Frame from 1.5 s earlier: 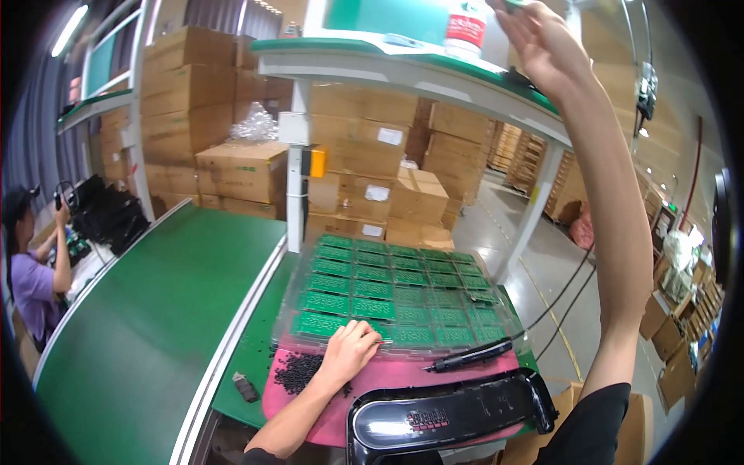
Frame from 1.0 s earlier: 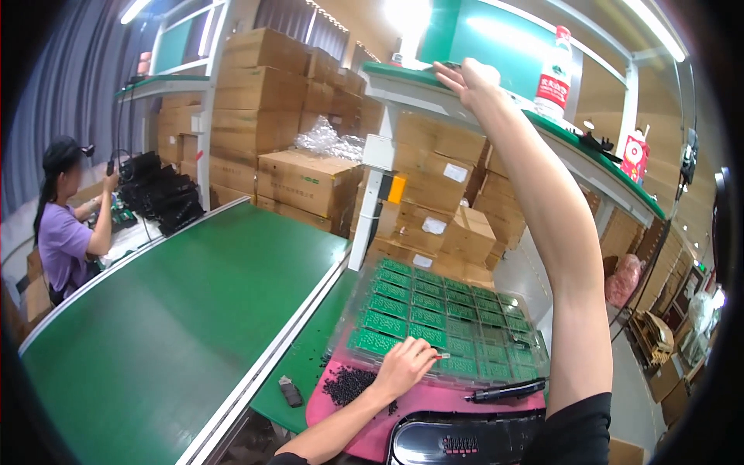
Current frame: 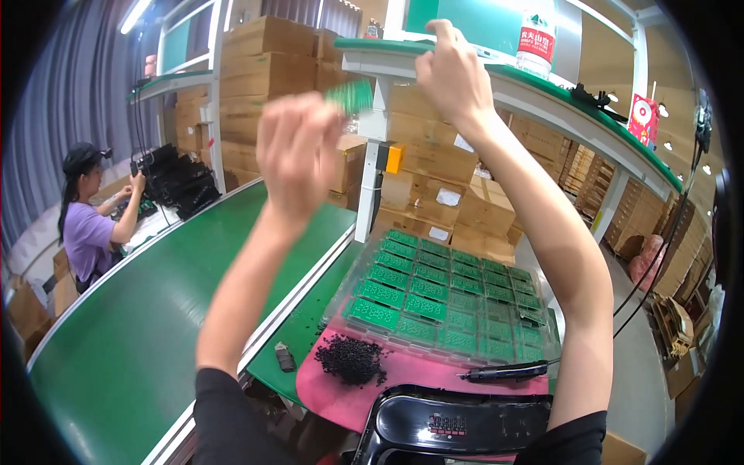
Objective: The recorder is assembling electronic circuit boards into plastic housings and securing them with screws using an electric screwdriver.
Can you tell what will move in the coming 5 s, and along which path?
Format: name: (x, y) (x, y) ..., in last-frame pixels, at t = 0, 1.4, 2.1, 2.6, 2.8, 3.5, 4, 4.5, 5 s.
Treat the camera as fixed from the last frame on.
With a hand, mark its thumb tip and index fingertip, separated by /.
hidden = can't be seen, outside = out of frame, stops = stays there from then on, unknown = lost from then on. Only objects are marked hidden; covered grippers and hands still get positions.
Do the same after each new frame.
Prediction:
green circuit board: hidden (465, 316) (466, 352) (482, 383) (474, 409) (452, 414) stops
left hand: (339, 119)/(336, 110) (467, 289)/(438, 227) (428, 357)/(452, 322) (439, 394)/(461, 360) (432, 427)/(450, 392) (417, 435)/(429, 405) (416, 436)/(428, 406) (421, 434)/(426, 396) (367, 368)/(372, 350)
right hand: (429, 51)/(435, 33) (456, 322)/(459, 305) (473, 344)/(475, 339) (503, 387)/(502, 378) (483, 439)/(499, 407) (463, 440)/(471, 410) (462, 441)/(470, 408) (476, 435)/(489, 399) (536, 354)/(550, 340)

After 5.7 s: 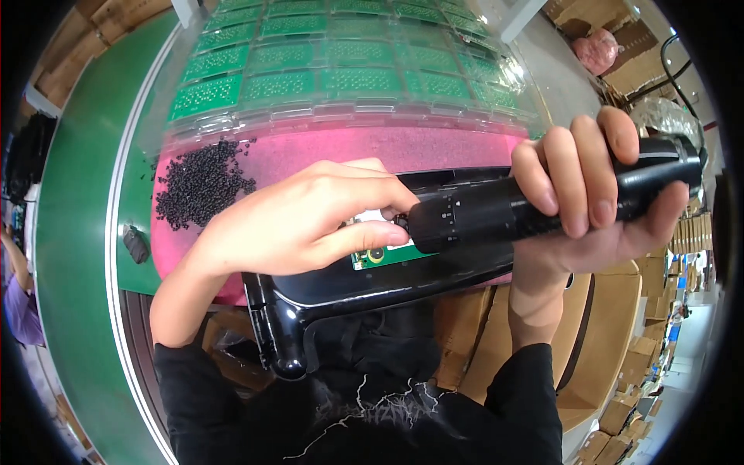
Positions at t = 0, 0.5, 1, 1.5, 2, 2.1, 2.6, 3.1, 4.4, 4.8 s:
black electric screwdriver: (546, 200) (547, 204) (548, 249) (523, 251) (519, 263) (513, 264) (541, 222) (532, 196) (493, 209) (453, 199)
left hand: (389, 233)/(410, 193) (376, 243)/(382, 230) (378, 227)/(383, 214) (377, 232)/(380, 220) (376, 228)/(380, 215) (375, 229)/(381, 217) (372, 243)/(375, 234) (358, 260)/(366, 253) (372, 203)/(368, 194) (358, 166)/(339, 172)
right hand: (687, 198)/(634, 153) (668, 226)/(613, 184) (662, 333)/(651, 264) (637, 348)/(629, 278) (628, 365)/(622, 286) (620, 368)/(614, 289) (642, 297)/(607, 220) (576, 199)/(523, 171) (605, 255)/(523, 189) (487, 218)/(443, 180)

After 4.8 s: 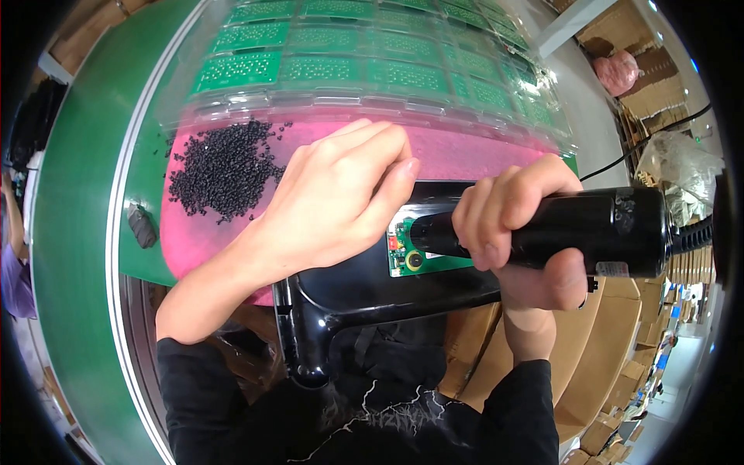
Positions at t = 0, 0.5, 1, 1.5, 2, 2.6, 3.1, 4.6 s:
black electric screwdriver: (541, 230) (548, 240) (566, 253) (584, 266) (577, 261) (577, 300) (547, 277) (528, 136)
black plastic housing: (424, 277) (424, 277) (424, 277) (424, 277) (424, 277) (424, 277) (424, 277) (447, 253)
left hand: (410, 169)/(387, 172) (407, 211)/(409, 194) (423, 236)/(429, 212) (419, 207)/(411, 200) (409, 228)/(410, 214) (424, 254)/(431, 242) (421, 211)/(422, 198) (364, 196)/(361, 182)
right hand: (578, 258)/(515, 203) (604, 278)/(543, 210) (676, 311)/(638, 242) (638, 278)/(593, 235) (610, 276)/(567, 231) (666, 371)/(651, 307) (612, 319)/(553, 256) (613, 187)/(600, 158)

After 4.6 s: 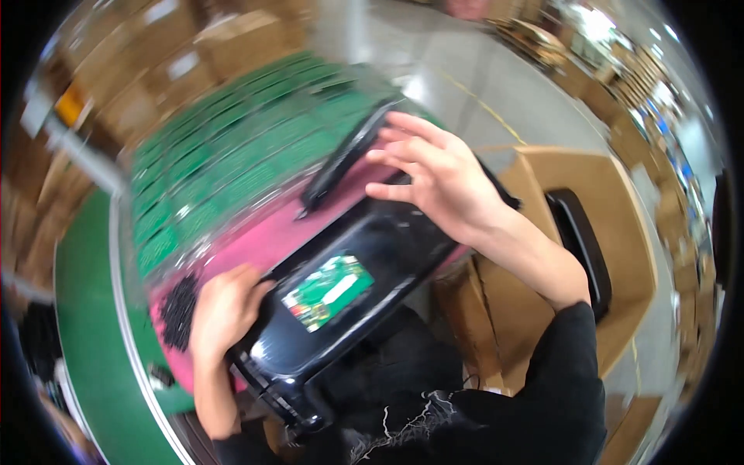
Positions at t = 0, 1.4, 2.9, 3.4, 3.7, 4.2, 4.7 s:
black plastic housing: (349, 285) hidden (131, 459) stops
black plastic housing: hidden (623, 219) (335, 283) stops
green circuit board: (329, 292) hidden (137, 464) stops
green circuit board: hidden hidden hidden (264, 239) (293, 266) (323, 308) (312, 279)
left hand: (261, 289)/(254, 282) (205, 351)/(198, 340) (254, 250)/(247, 221) (252, 278)/(225, 224) (270, 305)/(251, 246) (293, 344)/(285, 287) (293, 324)/(275, 274)
right hand: (400, 134)/(389, 117) (632, 190)/(633, 191) (339, 81)/(333, 75) (289, 220)/(273, 213) (331, 226)/(328, 214) (384, 324)/(362, 261) (365, 277)/(338, 235)

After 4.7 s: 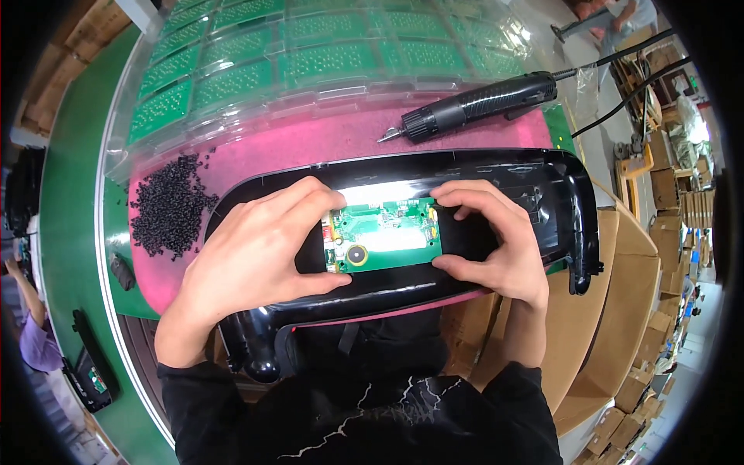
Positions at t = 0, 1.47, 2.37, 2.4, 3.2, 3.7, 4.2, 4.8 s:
black electric screwdriver: (477, 106) (476, 107) (492, 167) (502, 178) (509, 304) (547, 216) (537, 185) (508, 321)
left hand: (331, 277)/(337, 206) (209, 204)/(200, 172) (308, 221)/(308, 204) (311, 227)/(311, 211) (325, 258)/(320, 228) (320, 238)/(312, 227) (324, 256)/(327, 240) (335, 253)/(335, 241)
right hand: (441, 259)/(443, 200) (537, 122)/(541, 79) (643, 122)/(602, 92) (653, 144)/(609, 106) (650, 365)/(629, 283) (613, 207)/(561, 151) (523, 174)/(485, 138) (661, 383)/(648, 312)

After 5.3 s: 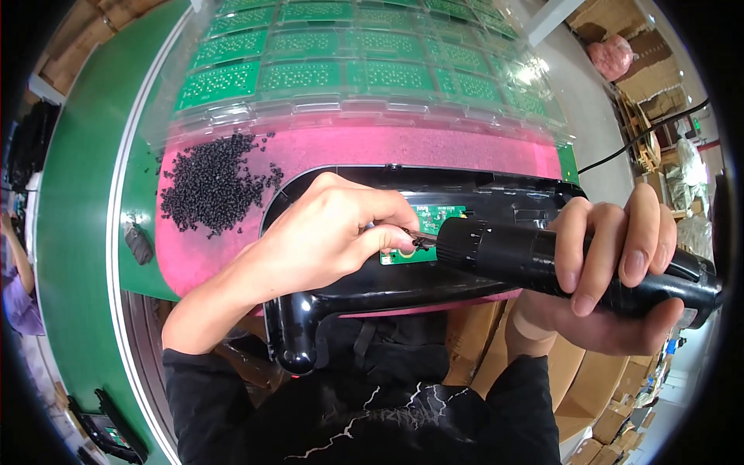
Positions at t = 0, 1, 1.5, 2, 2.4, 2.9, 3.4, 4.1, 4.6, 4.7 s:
black electric screwdriver: (564, 265) (527, 220) (518, 215) (508, 180) (548, 251) (552, 280) (548, 278) (510, 291) (508, 299) (526, 302)
left hand: (401, 243)/(406, 229) (378, 199)/(370, 191) (375, 207)/(369, 198) (370, 200)/(364, 191) (394, 234)/(398, 217) (391, 261)/(399, 251) (392, 262)/(391, 242) (388, 206)/(376, 187) (384, 235)/(378, 218) (383, 246)/(383, 225)
right hand: (667, 328)/(656, 266) (568, 231)/(529, 176) (558, 219)/(520, 166) (465, 197)/(449, 148) (662, 290)/(626, 226) (656, 324)/(628, 265) (648, 325)/(621, 258) (499, 391)/(482, 268) (500, 398)/(483, 269) (566, 395)/(551, 277)

